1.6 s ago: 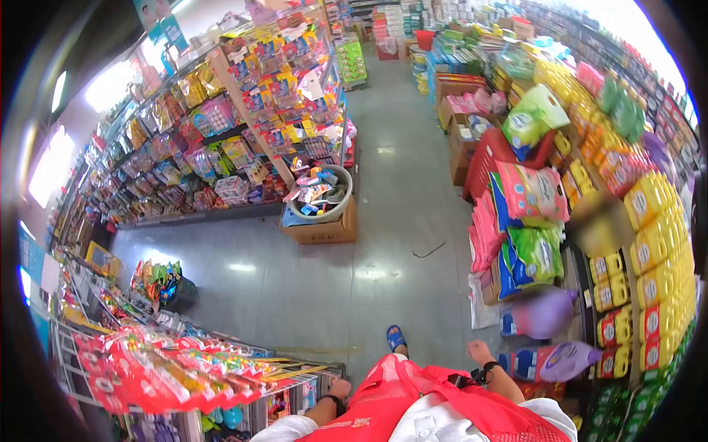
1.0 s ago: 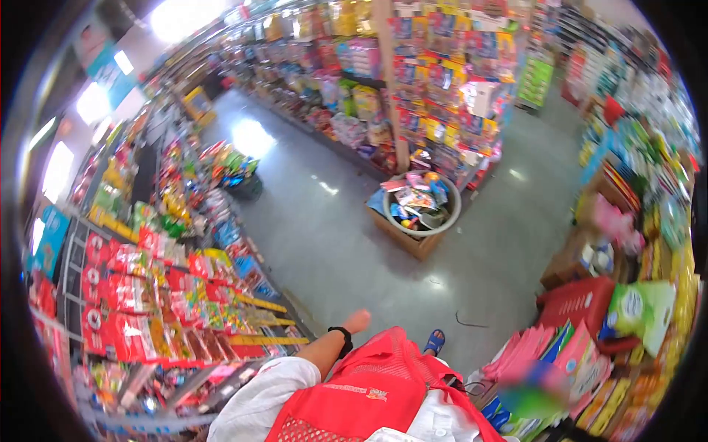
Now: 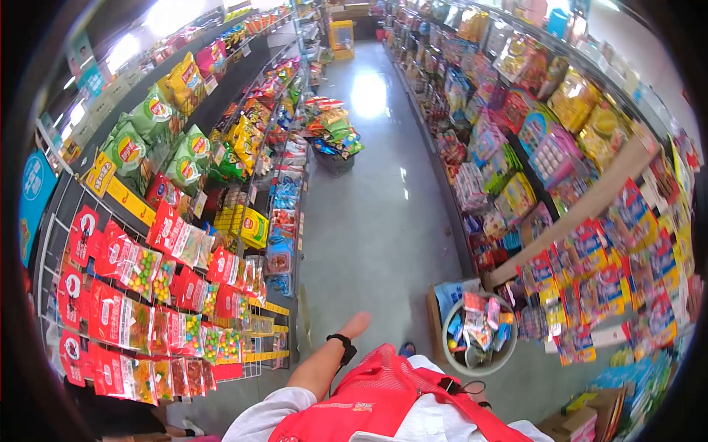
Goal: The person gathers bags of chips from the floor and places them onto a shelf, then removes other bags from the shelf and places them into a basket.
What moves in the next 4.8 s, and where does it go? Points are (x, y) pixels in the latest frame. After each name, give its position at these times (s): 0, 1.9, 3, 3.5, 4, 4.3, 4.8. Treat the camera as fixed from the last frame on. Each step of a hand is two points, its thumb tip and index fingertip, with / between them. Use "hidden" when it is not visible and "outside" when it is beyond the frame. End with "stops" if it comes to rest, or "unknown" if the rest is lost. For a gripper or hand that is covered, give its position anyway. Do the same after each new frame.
red and cream Copico chip bag: hidden (326, 105) (323, 106) (319, 103) (317, 87) (322, 86) (335, 91)
red and cream Copico chip bag: hidden (319, 95) (311, 96) (308, 94) (308, 83) (314, 83) (328, 83)
left hand: (368, 319)/(368, 320) (344, 151)/(344, 155) (326, 110)/(325, 116) (326, 103)/(325, 109) (319, 90)/(318, 95) (321, 90)/(321, 94) (334, 96)/(332, 97)
right hand: (461, 391)/(462, 392) (425, 125)/(426, 127) (317, 95)/(311, 96) (314, 91)/(309, 98) (310, 83)/(311, 88) (316, 84)/(316, 87) (328, 83)/(328, 89)

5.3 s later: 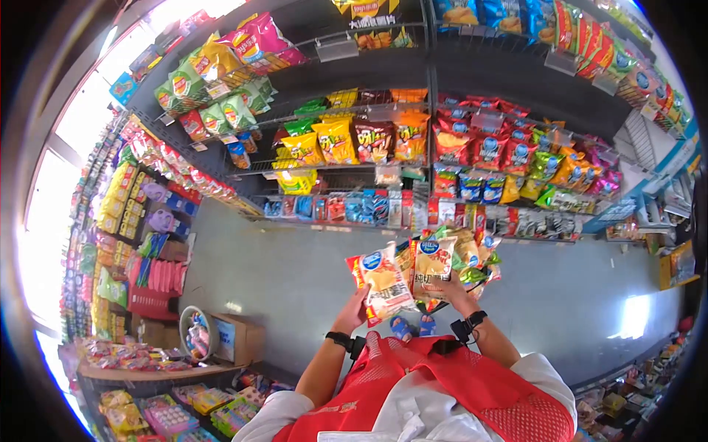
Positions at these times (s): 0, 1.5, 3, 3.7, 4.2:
red and cream Copico chip bag: (382, 284) (306, 280) hidden hidden (249, 122)
red and cream Copico chip bag: (433, 266) (308, 246) (232, 104) (253, 101) (247, 99)
left hand: (365, 285)/(377, 282) (303, 267)/(306, 254) (233, 113)/(244, 107) (251, 112)/(263, 104) (250, 114)/(254, 99)
right hand: (432, 279)/(435, 265) (300, 261)/(324, 246) (238, 109)/(253, 98) (253, 107)/(262, 100) (253, 108)/(268, 92)

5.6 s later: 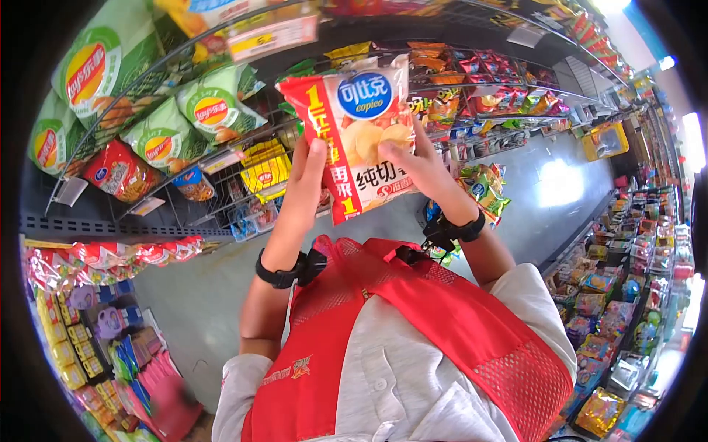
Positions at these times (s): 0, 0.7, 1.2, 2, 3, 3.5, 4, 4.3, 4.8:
red and cream Copico chip bag: hidden hidden hidden hidden hidden hidden (588, 160) (591, 123) (597, 100)
red and cream Copico chip bag: (357, 138) (488, 237) (488, 276) (512, 317) (576, 272) (580, 234) (588, 180) (593, 143) (603, 121)
left hand: (315, 138)/(323, 128) (487, 235)/(475, 230) (498, 281)/(486, 276) (509, 324)/(502, 316) (579, 277)/(572, 269) (583, 236)/(571, 228) (591, 186)/(579, 172) (599, 151)/(587, 135) (612, 130)/(599, 114)
right hand: (382, 144)/(386, 112) (508, 235)/(495, 221) (501, 269)/(487, 261) (529, 324)/(518, 309) (583, 277)/(574, 270) (589, 238)/(580, 233) (595, 187)/(587, 178) (597, 152)/(588, 143) (605, 128)/(594, 119)

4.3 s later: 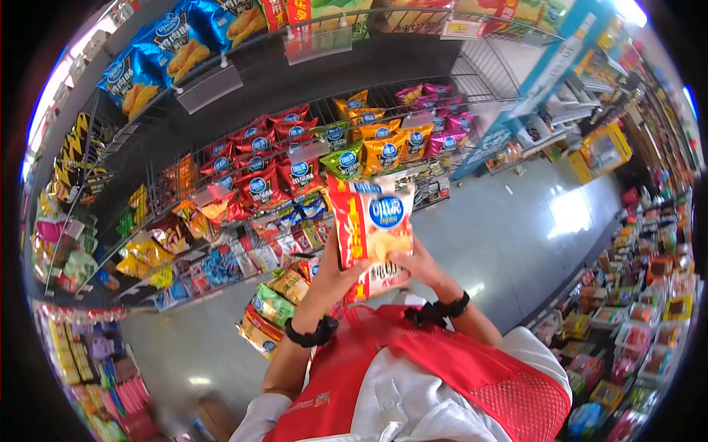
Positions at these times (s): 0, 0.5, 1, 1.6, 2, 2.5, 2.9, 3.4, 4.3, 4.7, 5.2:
red and cream Copico chip bag: (371, 186) (392, 116) (371, 141) hidden hidden hidden (353, 107) (372, 214) (122, 78) (114, 15) (167, 45)
red and cream Copico chip bag: (374, 236) (436, 153) (380, 95) (327, 75) (332, 77) (337, 80) (350, 79) (363, 137) outside outside outside
left hand: (369, 261)/(346, 224) (439, 181)/(388, 153) (351, 95)/(349, 111) (287, 74)/(293, 77) (271, 71)/(277, 75) (291, 82)/(298, 86) (311, 94)/(325, 114) (371, 226)/(366, 193) (173, 145)/(118, 126) (132, 49)/(95, 53) (171, 80)/(150, 70)
right hand: (389, 254)/(389, 229) (449, 171)/(432, 155) (390, 81)/(369, 99) (338, 62)/(328, 67) (334, 55)/(322, 62) (344, 50)/(331, 57) (361, 51)/(344, 67) (390, 127)/(371, 140) outside outside outside

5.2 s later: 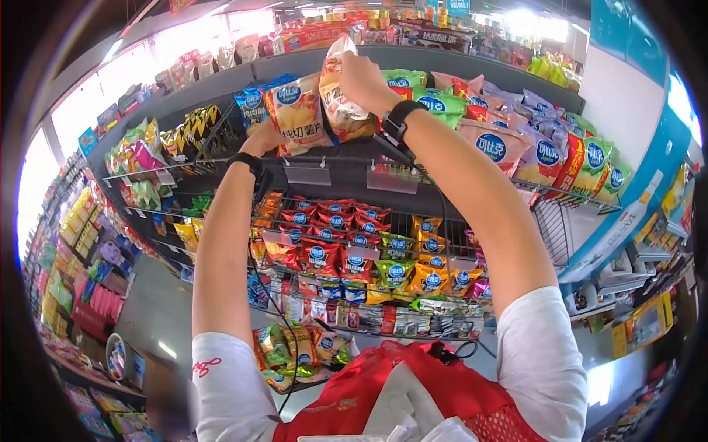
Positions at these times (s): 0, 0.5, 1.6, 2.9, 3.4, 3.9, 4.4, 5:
red and cream Copico chip bag: (297, 113) (297, 122) (301, 129) stops
red and cream Copico chip bag: (345, 94) (344, 124) (352, 125) stops
yellow Copico chip bag: (250, 357) (250, 357) (250, 357) (247, 358) (243, 366) (249, 365) (246, 363) (224, 330)
green Copico chip bag: (273, 345) (273, 345) (273, 345) (274, 342) (256, 330) (270, 333) (259, 327) (250, 329)
left hand: (290, 139)/(278, 119) (268, 124)/(260, 120) (266, 431)/(262, 431) (248, 365)/(251, 365) (246, 375)/(246, 374) (253, 373)/(251, 371) (249, 371)/(248, 370) (229, 350)/(222, 335)
right hand: (344, 74)/(349, 68) (342, 96)/(354, 70) (260, 292)/(253, 285) (275, 348)/(284, 340) (261, 332)/(266, 328) (276, 338)/(281, 335) (259, 330)/(268, 320) (257, 335)/(269, 320)

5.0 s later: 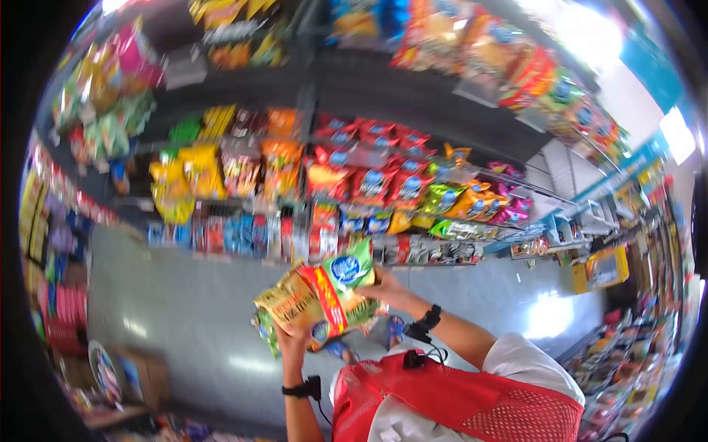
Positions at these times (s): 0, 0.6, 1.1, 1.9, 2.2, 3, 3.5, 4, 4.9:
yellow Copico chip bag: (293, 301) (434, 242) outside (386, 11) (403, 14) hidden hidden hidden (374, 27)
green Copico chip bag: (343, 287) (418, 278) (620, 66) (508, 50) (511, 50) hidden hidden hidden (489, 63)
red and cream Copico chip bag: (368, 283) (368, 283) (368, 283) (368, 283) (368, 283) (368, 283) (367, 280) (365, 281) (452, 197)
left hand: (307, 326)/(282, 309) (381, 276)/(355, 255) outside (367, 14)/outside (385, 10)/outside (338, 337)/(324, 327) (348, 296)/(327, 296) (342, 301)/(332, 299) (340, 318)/(331, 314)
right hand: (356, 291)/(356, 267) (444, 292)/(436, 252) (609, 74)/(602, 57) (508, 61)/(519, 38) (512, 74)/(513, 63) (383, 302)/(392, 285) (369, 287)/(373, 280) (374, 281)/(373, 278) (491, 219)/(502, 197)

